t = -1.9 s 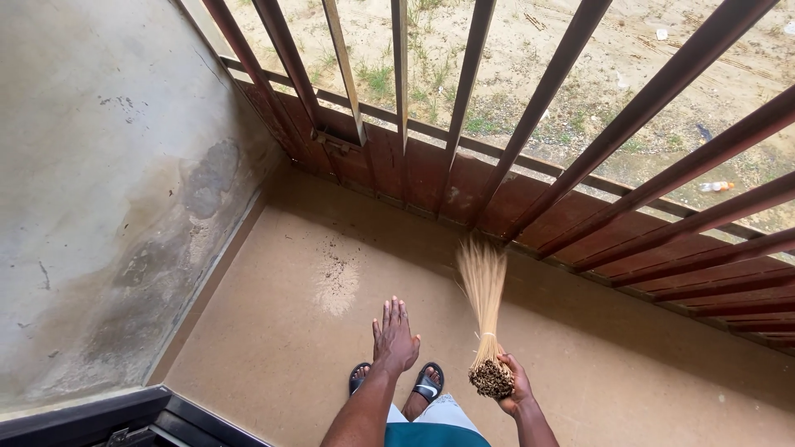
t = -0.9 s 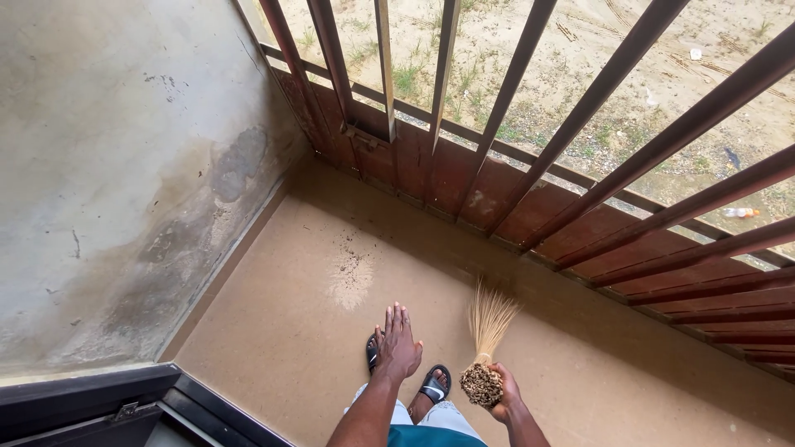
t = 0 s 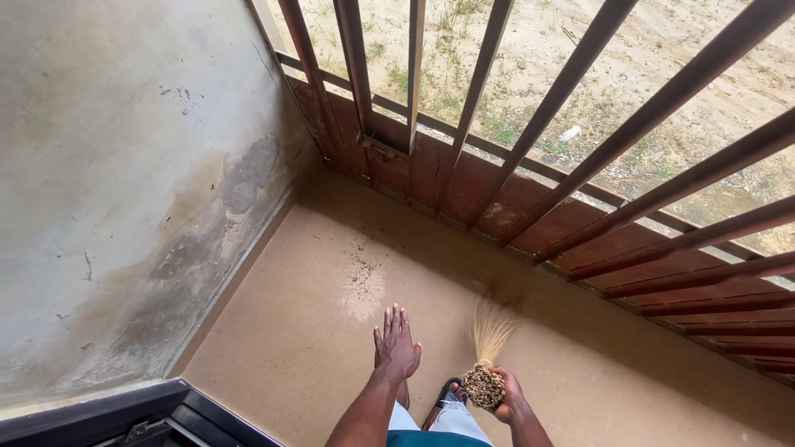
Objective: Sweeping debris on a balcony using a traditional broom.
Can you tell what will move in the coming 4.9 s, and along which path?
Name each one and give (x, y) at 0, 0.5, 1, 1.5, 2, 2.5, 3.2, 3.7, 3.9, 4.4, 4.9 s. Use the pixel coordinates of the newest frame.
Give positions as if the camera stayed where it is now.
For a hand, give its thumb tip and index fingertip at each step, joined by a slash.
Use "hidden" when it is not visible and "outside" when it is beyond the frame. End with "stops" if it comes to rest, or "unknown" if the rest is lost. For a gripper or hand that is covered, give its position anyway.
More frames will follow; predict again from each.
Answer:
straw hand broom: (487, 355) (464, 316) (440, 332) (463, 310) (456, 305) (439, 329) (463, 327) (501, 311) (483, 318) (511, 314) (513, 303)
left hand: (419, 345)/(400, 308) (406, 339)/(386, 304) (405, 336)/(385, 300) (403, 330)/(384, 294) (406, 321)/(390, 285) (418, 317)/(406, 279) (445, 310)/(433, 271) (455, 310)/(440, 269) (456, 307)/(440, 268) (461, 303)/(444, 265) (462, 299)/(443, 262)
right hand: (492, 366)/(477, 368) (486, 344)/(474, 334) (455, 346)/(442, 350) (467, 321)/(454, 324) (470, 334)/(461, 323) (456, 354)/(445, 348) (479, 347)/(468, 344) (507, 318)/(494, 325) (497, 336)/(488, 335) (514, 333)/(506, 323) (527, 337)/(527, 317)

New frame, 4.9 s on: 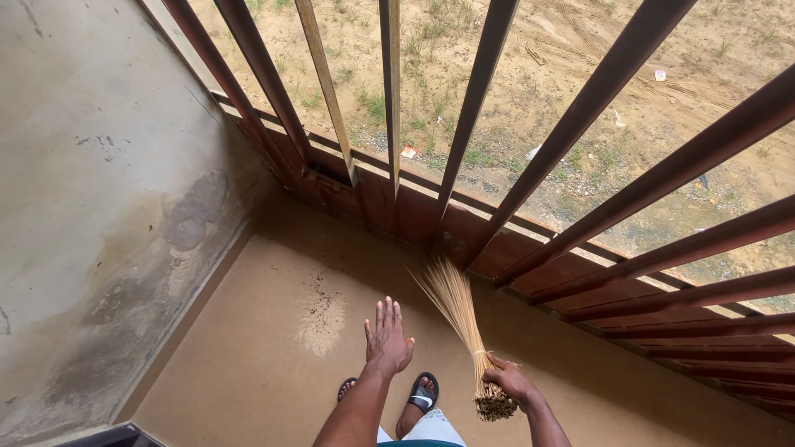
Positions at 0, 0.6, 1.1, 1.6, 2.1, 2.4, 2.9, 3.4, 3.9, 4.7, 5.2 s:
straw hand broom: (471, 339) (440, 326) (434, 331) (436, 326) (444, 343) (435, 332) (414, 348) (428, 336) (391, 326) (391, 320) (390, 331)
left hand: (411, 340)/(393, 301) (408, 343)/(388, 305) (406, 343)/(381, 308) (404, 347)/(379, 313) (403, 350)/(377, 316) (399, 351)/(373, 319) (387, 352)/(359, 321) (366, 359)/(339, 329) (357, 361)/(329, 333) (345, 367)/(318, 338) (338, 361)/(310, 332)
right hand: (482, 375)/(486, 353) (459, 356)/(455, 339) (453, 361)/(451, 344) (447, 347)/(447, 337) (450, 360)/(448, 357) (455, 370)/(457, 351) (430, 370)/(423, 368) (433, 351)/(429, 352) (411, 354)/(408, 340) (412, 348)/(409, 335) (405, 347)/(401, 349)

